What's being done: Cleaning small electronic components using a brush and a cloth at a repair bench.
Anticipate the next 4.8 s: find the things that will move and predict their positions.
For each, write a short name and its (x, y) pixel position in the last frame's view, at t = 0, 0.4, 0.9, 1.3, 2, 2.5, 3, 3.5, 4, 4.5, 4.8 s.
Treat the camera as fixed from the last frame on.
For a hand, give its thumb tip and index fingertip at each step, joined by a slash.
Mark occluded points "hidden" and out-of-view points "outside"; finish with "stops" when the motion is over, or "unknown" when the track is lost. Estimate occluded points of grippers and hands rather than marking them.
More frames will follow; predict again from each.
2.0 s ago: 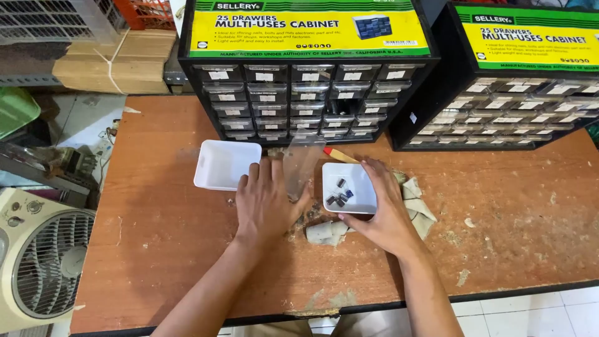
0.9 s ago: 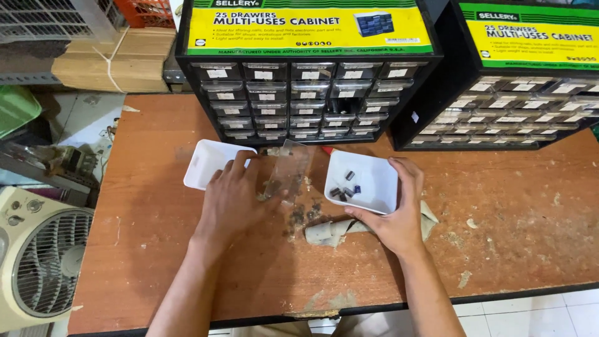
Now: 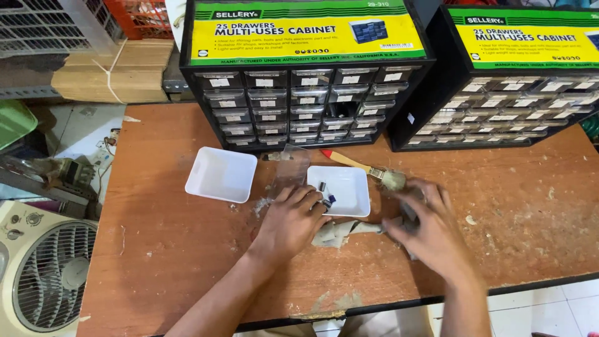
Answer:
grey-beige cloth rag: (398, 225) (407, 209) (423, 193) stops
wooden paintbrush with red tip: (363, 168) (363, 168) (363, 168) (363, 168) (365, 164) (379, 154) (384, 166) (372, 164) (368, 175) (395, 186) (381, 183)
small blue capacitor: (331, 198) (331, 198) (331, 198) (331, 198) (331, 198) (331, 198) (331, 198) (336, 160) (334, 173) (324, 171) (314, 164)
left hand: (329, 217)/(321, 211) (325, 217)/(319, 211) (328, 206)/(326, 194) (323, 198)/(321, 189) (317, 188)/(319, 189) (311, 184)/(312, 185) (317, 179)/(318, 180) (325, 188)/(326, 187) (336, 197)/(332, 185) (317, 186)/(318, 174) (305, 177)/(306, 166)
right hand: (386, 226)/(392, 198) (447, 203)/(438, 192) (367, 177)/(355, 163) (334, 201)/(334, 193) (387, 172)/(373, 160) (378, 166)/(383, 157) (368, 161)/(367, 152) (341, 182)/(354, 175) (339, 192)/(355, 182) (390, 177)/(371, 163) (361, 184)/(351, 176)

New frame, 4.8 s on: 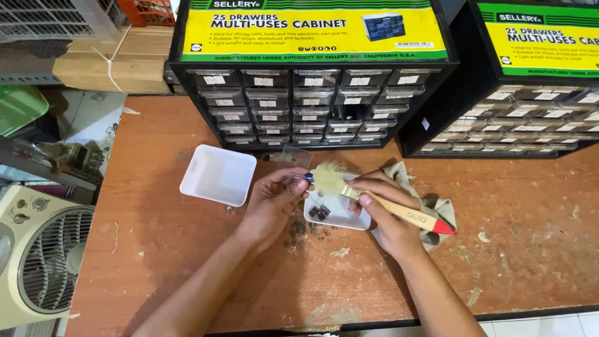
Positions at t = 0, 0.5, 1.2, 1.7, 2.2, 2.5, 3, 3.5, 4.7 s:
wooden paintbrush with red tip: (384, 201) (390, 201) (389, 205) (390, 195) (382, 205) (381, 205) (383, 203) (369, 216) (360, 217)
left hand: (304, 182)/(306, 169) (304, 183)/(307, 176) (311, 185)/(319, 170) (314, 192)/(317, 173) (311, 189)/(312, 175) (311, 189)/(311, 175) (308, 186)/(312, 172) (306, 186)/(309, 174) (296, 179)/(295, 176)
right hand: (364, 194)/(353, 184) (374, 197)/(366, 176) (369, 196)/(355, 190) (373, 181)/(365, 172) (359, 195)/(350, 186) (357, 196)/(347, 189) (365, 186)/(360, 176) (345, 202)/(336, 200) (335, 209)/(330, 200)

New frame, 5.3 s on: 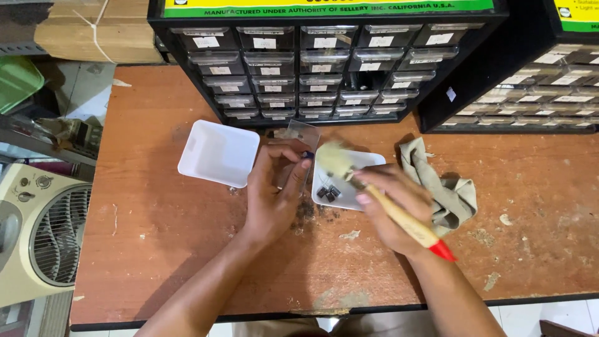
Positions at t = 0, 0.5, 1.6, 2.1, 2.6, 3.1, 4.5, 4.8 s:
wooden paintbrush with red tip: (384, 201) (400, 196) (401, 183) (380, 185) (391, 188) (381, 187) (384, 220) (380, 224)
small blue capacitor: (308, 155) (317, 166) (325, 165) (342, 182) (348, 180) (346, 182) (324, 156) (325, 157)
left hand: (302, 164)/(295, 162) (322, 173)/(303, 156) (322, 169)/(322, 160) (338, 188)/(330, 171) (337, 185)/(318, 184) (337, 186)/(345, 178) (318, 163)/(317, 163) (320, 165)/(318, 165)
right hand: (367, 191)/(355, 176) (379, 179)/(370, 167) (387, 176)/(376, 161) (336, 192)/(349, 176) (348, 183)/(365, 181) (346, 190)/(353, 180) (363, 200)/(349, 200) (360, 202)/(350, 203)

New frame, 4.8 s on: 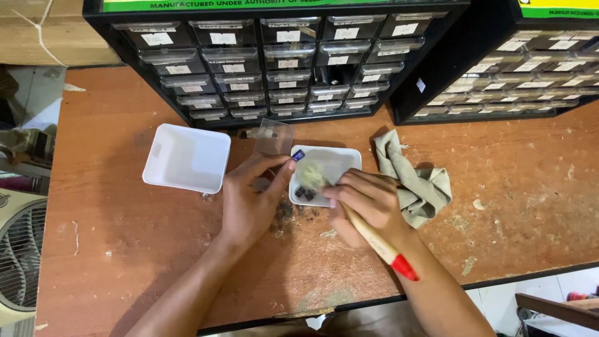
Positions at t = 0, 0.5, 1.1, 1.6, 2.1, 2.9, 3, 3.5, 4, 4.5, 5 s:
wooden paintbrush with red tip: (358, 220) (373, 188) (357, 189) (358, 212) (349, 193) (369, 193) (373, 186) (365, 202) (350, 196) (384, 162) (370, 126)
small blue capacitor: (298, 155) (310, 166) (318, 174) (293, 157) (314, 172) (304, 166) (303, 165) (294, 160) (291, 160) (269, 150) (275, 152)
left hand: (293, 164)/(292, 164) (302, 170)/(301, 165) (312, 182)/(311, 174) (280, 159)/(280, 153) (305, 174)/(303, 165) (298, 171)/(300, 156) (297, 171)/(303, 157) (297, 170)/(295, 149) (295, 166)/(293, 153) (269, 154)/(273, 139) (276, 158)/(279, 142)
right hand: (336, 199)/(326, 201) (349, 176)/(341, 153) (320, 180)/(330, 164) (340, 191)/(317, 177) (317, 179)/(322, 159) (341, 176)/(335, 160) (352, 163)/(354, 142) (338, 179)/(333, 166) (329, 174)/(323, 166) (358, 147)/(362, 133) (398, 122)/(378, 120)

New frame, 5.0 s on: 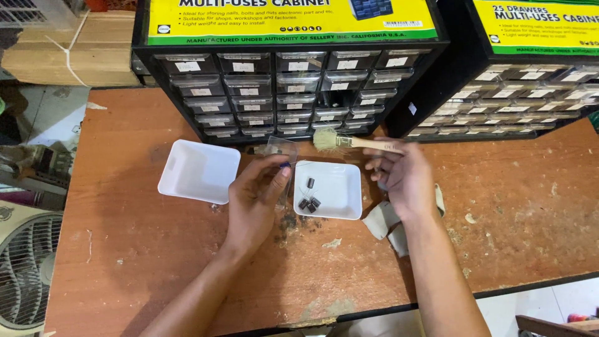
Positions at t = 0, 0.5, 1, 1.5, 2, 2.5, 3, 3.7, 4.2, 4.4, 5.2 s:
grey-beige cloth rag: (393, 221) (393, 221) (379, 201) (348, 210) (346, 200) (338, 202) (344, 187) (330, 199) (327, 187) (326, 189) (332, 199)
left hand: (285, 171)/(288, 156) (280, 173)/(296, 154) (301, 188)/(314, 185) (300, 187)/(312, 180) (293, 185)/(307, 184) (312, 201)/(320, 196) (294, 202)/(306, 210) (318, 203)/(302, 227) (299, 186)/(303, 218) (300, 193)/(308, 217) (322, 216)/(317, 217)
right hand: (394, 141)/(376, 139) (399, 146)/(412, 152) (363, 194)/(371, 179) (337, 203)/(336, 195) (349, 182)/(346, 179) (351, 188)/(350, 188) (385, 165)/(372, 174) (346, 187)/(334, 183) (356, 176)/(367, 197) (354, 184)/(342, 200) (345, 192)/(346, 171)

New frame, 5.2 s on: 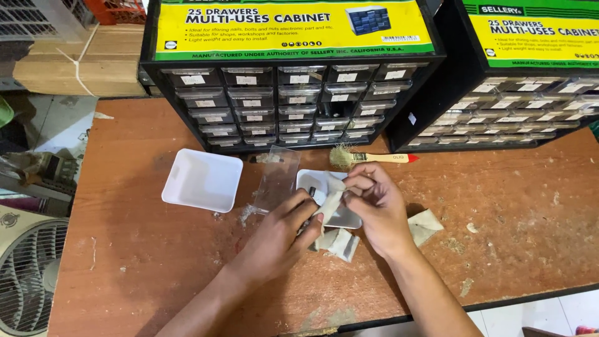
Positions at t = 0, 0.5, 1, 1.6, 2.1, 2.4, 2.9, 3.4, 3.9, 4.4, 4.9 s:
grey-beige cloth rag: (332, 208) (346, 220) (342, 229) (356, 214) (343, 224) (324, 228) (327, 231) (335, 223) (330, 223) (339, 224) (365, 181)
small blue capacitor: hidden hidden hidden hidden hidden hidden hidden (313, 194) (311, 192) (324, 194) (380, 133)
left hand: (322, 225)/(318, 226) (327, 223)/(322, 210) (314, 224)/(310, 220) (285, 209)/(314, 197) (277, 178)/(305, 162) (289, 190)/(319, 171) (304, 200)/(317, 170) (306, 196)/(307, 188) (302, 194)/(303, 187) (317, 195)/(317, 189) (367, 137)/(370, 121)
right hand: (346, 201)/(347, 180) (340, 197)/(336, 188) (334, 221)/(325, 198) (360, 171)/(356, 185) (329, 200)/(322, 196) (321, 216)/(308, 199) (309, 221)/(309, 200) (332, 201)/(323, 199) (331, 200)/(323, 194) (344, 200)/(334, 190) (384, 147)/(393, 131)

